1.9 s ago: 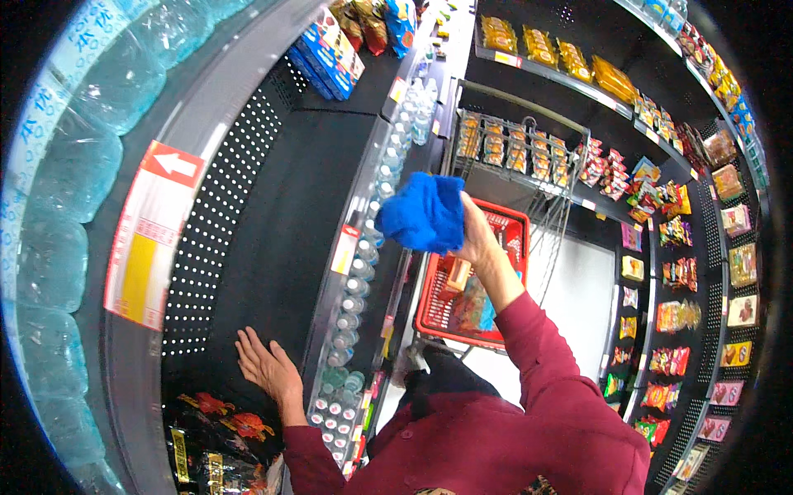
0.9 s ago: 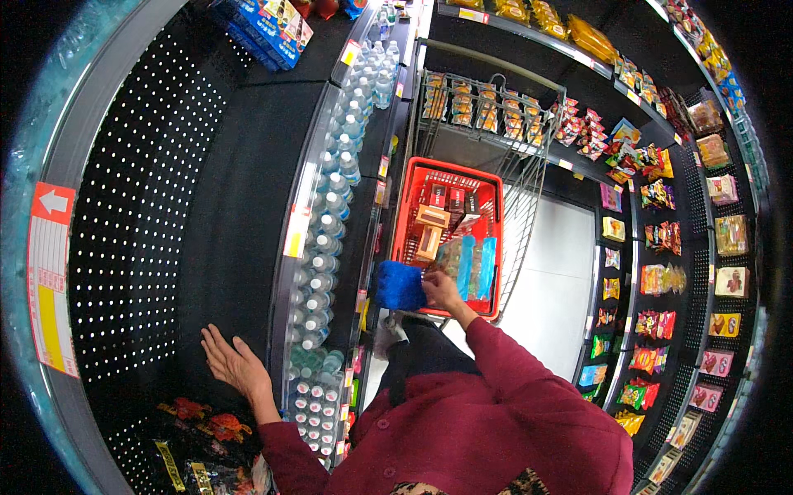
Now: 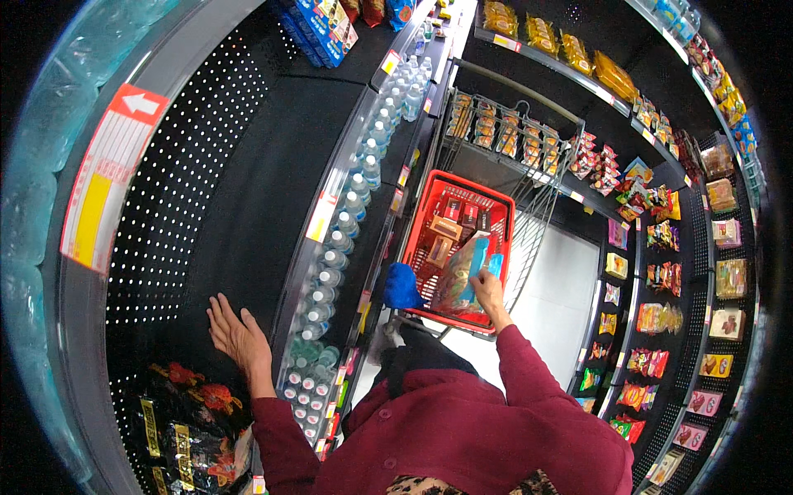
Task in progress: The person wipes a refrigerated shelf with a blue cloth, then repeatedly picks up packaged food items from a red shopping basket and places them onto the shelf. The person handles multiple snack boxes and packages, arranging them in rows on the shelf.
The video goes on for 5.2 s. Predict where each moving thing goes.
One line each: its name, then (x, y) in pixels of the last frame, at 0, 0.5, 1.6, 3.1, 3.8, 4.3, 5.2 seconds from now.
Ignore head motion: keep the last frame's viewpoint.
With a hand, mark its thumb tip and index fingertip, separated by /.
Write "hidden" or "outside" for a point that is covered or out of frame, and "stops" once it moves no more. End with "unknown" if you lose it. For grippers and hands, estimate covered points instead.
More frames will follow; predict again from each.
light blue bag of sandwich cakes: (461, 273) (459, 276) (201, 313) (191, 300) (178, 292) stops
light blue bag of sandwich cakes: (492, 266) (492, 266) (492, 266) (492, 266) (492, 266) (479, 279) (372, 355)
left hand: (242, 309)/(219, 295) (252, 307)/(219, 294) (219, 317)/(197, 312) (218, 323)/(189, 323) (256, 360)/(223, 349) (257, 365)/(226, 353) (391, 334)/(327, 286)
right hand: (471, 279)/(479, 281) (515, 233)/(518, 227) (167, 206)/(148, 190) (230, 253)/(228, 211) (487, 283)/(502, 279) (483, 288)/(491, 282) (465, 248)/(470, 240)

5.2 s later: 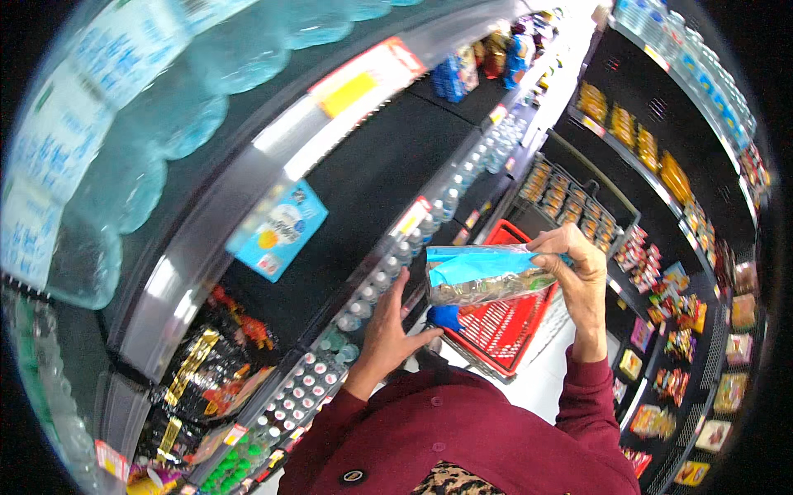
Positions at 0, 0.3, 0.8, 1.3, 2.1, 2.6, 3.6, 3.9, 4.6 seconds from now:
light blue bag of sandwich cakes: (489, 273) (379, 268) (304, 251) (303, 261) (302, 262) (265, 234) stops
red shopping basket: (498, 312) (498, 312) (498, 312) (498, 312) (498, 312) (498, 312) (507, 288) (513, 279) (522, 258)
metal wire shopping cart: (539, 260) (539, 260) (539, 260) (539, 260) (539, 260) (539, 260) (541, 256) (547, 248) (548, 232)
left hand: (436, 332)/(400, 271) (383, 316)/(356, 290) (300, 278)/(269, 271) (294, 285)/(259, 279) (295, 286)/(276, 283) (311, 314)/(266, 302) (335, 357)/(324, 334) (338, 361)/(332, 339) (366, 334)/(366, 311)
right hand: (532, 260)/(537, 256) (417, 214)/(421, 208) (306, 169)/(296, 159) (312, 213)/(316, 178) (320, 242)/(329, 203) (410, 268)/(424, 237) (459, 335)/(462, 334) (464, 325)/(469, 324) (483, 307)/(487, 309)

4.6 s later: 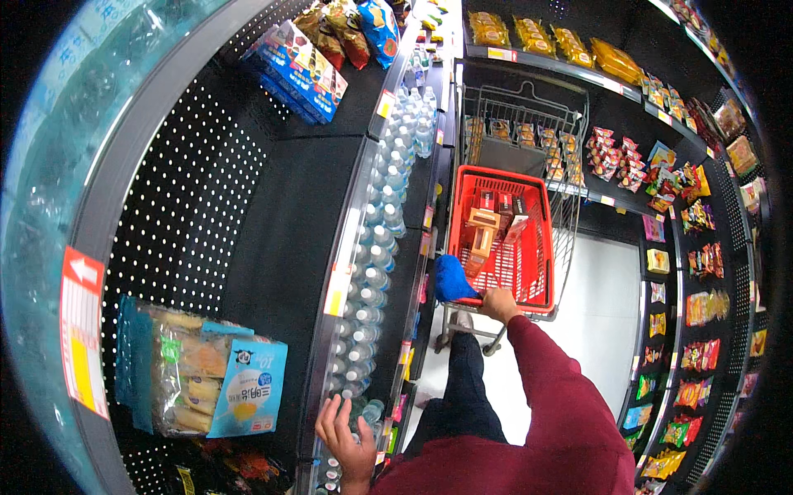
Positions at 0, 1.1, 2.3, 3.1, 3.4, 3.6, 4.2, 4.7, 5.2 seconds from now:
red biscuit box: (487, 200) (487, 200) (487, 200) (490, 203) (488, 188) (503, 167) (438, 157) (282, 235) (261, 245)
red shopping basket: (499, 240) (500, 213) stops
metal wire shopping cart: (515, 192) (516, 170) stops
left hand: (361, 419)/(347, 400) (334, 325)/(293, 287) (337, 327)/(295, 288) unknown
right hand: (483, 305)/(489, 304) (481, 276)/(497, 271) (500, 240)/(509, 238) (482, 216)/(498, 200) (493, 199)/(509, 185) (515, 181)/(527, 164) (465, 153)/(446, 132) (316, 233)/(280, 179) (267, 254)/(241, 225)

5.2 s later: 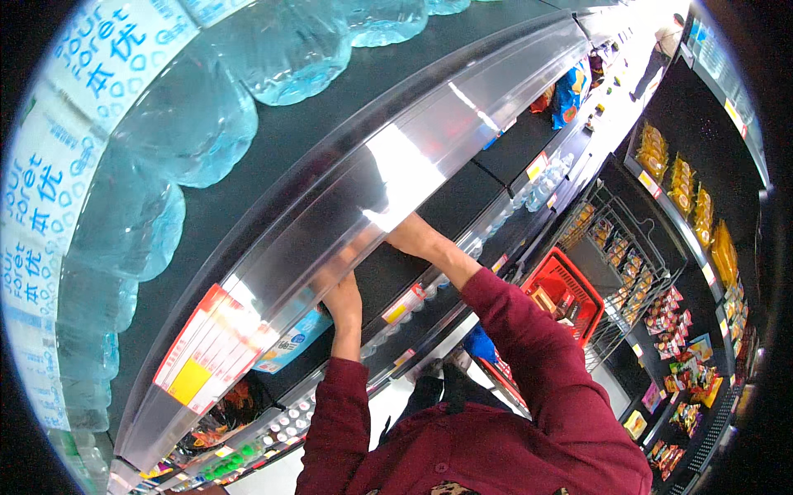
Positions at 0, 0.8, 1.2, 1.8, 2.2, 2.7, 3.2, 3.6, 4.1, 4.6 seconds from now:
red biscuit box: (375, 246) (340, 222) (338, 206) stops
black and green biscuit box: (570, 314) (570, 314) (570, 314) (570, 314) (568, 313) (570, 322) (567, 343) (523, 309) (383, 252) (356, 253)
left hand: (346, 256)/(327, 242) (331, 239)/(305, 225) (373, 276)/(344, 253) (389, 319)/(369, 265) (379, 327)/(364, 267) (381, 328)/(367, 266) (395, 317)/(373, 266) (466, 347)/(454, 290) (377, 282)/(364, 273) (352, 270)/(328, 252)
right hand: (363, 236)/(353, 194) (346, 227)/(342, 184) (447, 251)/(447, 226) (548, 336)/(561, 330) (552, 324)/(571, 317) (557, 331)/(572, 331) (581, 358)/(590, 349) (553, 320)/(549, 292) (401, 262)/(398, 218) (380, 253)/(370, 209)

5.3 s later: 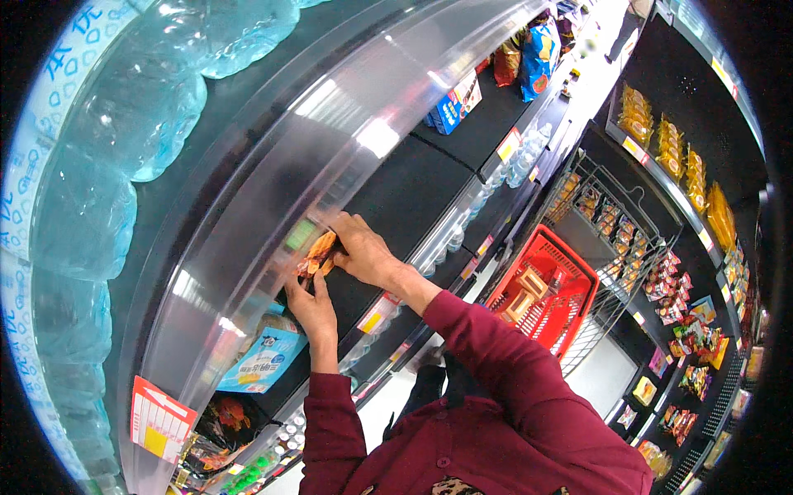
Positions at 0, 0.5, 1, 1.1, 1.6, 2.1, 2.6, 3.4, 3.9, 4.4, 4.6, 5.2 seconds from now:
red biscuit box: (558, 279) (558, 279) (558, 279) (558, 279) (554, 282) (570, 303) (555, 302) (344, 295) (331, 280) (331, 272) (324, 268) (320, 265)
left hand: (318, 273)/(300, 261) (342, 300)/(307, 279) (390, 314)/(371, 265) (388, 319)/(368, 266) (383, 334)/(362, 271) (388, 330)/(368, 267) (400, 315)/(377, 265) (368, 319)/(345, 304) (348, 301)/(323, 290) (343, 298)/(319, 282) (341, 295)/(315, 281) (340, 291)/(313, 278)
right hand: (338, 255)/(319, 211) (392, 255)/(387, 218) (543, 292)/(554, 288) (543, 295)/(558, 295) (539, 287)/(559, 288) (568, 314)/(585, 306) (578, 311)/(584, 287) (384, 309)/(376, 252) (359, 284)/(355, 237) (358, 282)/(348, 232) (354, 280)/(345, 230) (350, 278)/(340, 227)

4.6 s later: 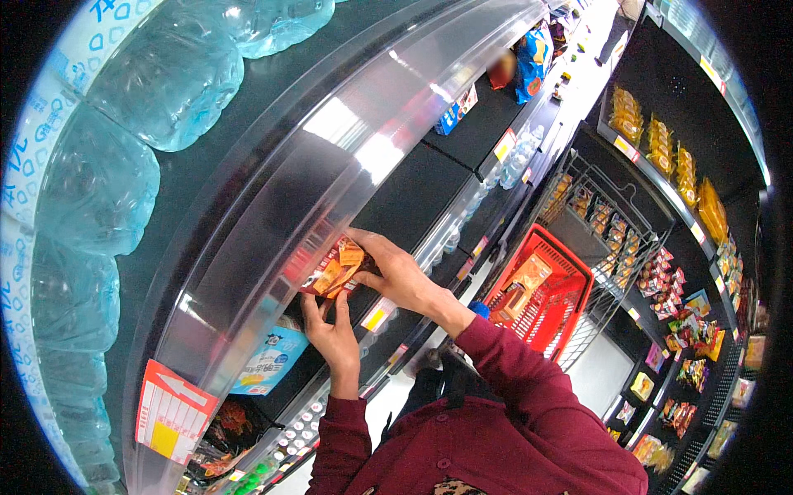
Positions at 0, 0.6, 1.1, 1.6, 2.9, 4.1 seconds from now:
orange Franzzi cookie box: (513, 301) (513, 301) (513, 301) (505, 307) (516, 326) (476, 294)
left hand: (343, 294)/(316, 280) (341, 290)/(314, 278) (349, 322)/(317, 304) (407, 323)/(407, 306) (487, 353)/(479, 311) (466, 341)/(451, 305)
right hand: (357, 278)/(348, 227) (353, 276)/(343, 225) (428, 276)/(427, 248) (502, 309)/(528, 308) (554, 317)/(551, 282) (494, 299)/(495, 271)

